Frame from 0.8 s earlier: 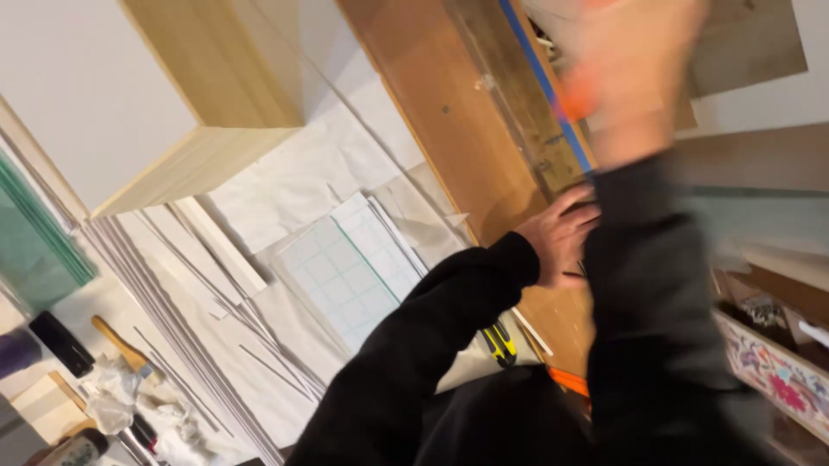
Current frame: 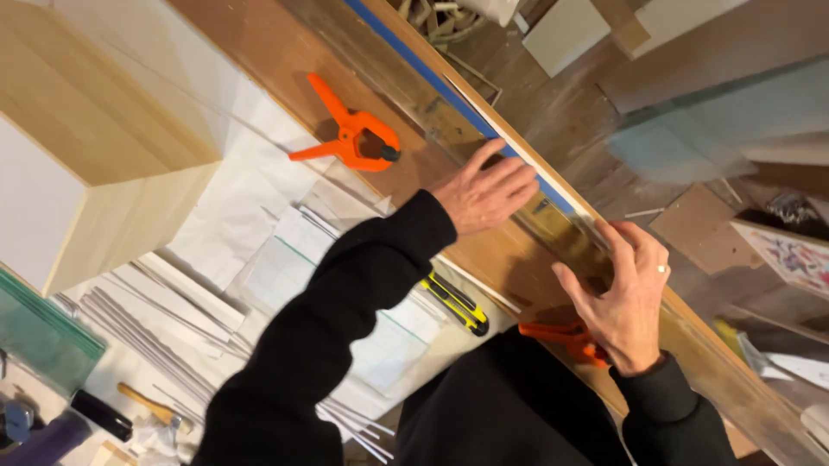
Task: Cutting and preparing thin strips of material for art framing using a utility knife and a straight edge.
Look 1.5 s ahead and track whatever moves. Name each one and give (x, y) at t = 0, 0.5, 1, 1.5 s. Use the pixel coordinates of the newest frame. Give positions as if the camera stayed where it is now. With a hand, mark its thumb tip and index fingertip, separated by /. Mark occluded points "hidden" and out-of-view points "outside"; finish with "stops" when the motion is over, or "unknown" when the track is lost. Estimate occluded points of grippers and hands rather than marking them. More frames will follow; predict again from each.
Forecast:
thin white strip: (525, 149) (534, 158) (519, 127) (492, 125)
left hand: (513, 198)/(527, 179) (495, 201)/(518, 182) (399, 287)/(397, 284) (327, 335)/(325, 337)
right hand: (560, 261)/(596, 222) (636, 237)/(645, 224) (588, 225)/(589, 209) (571, 220)/(569, 212)

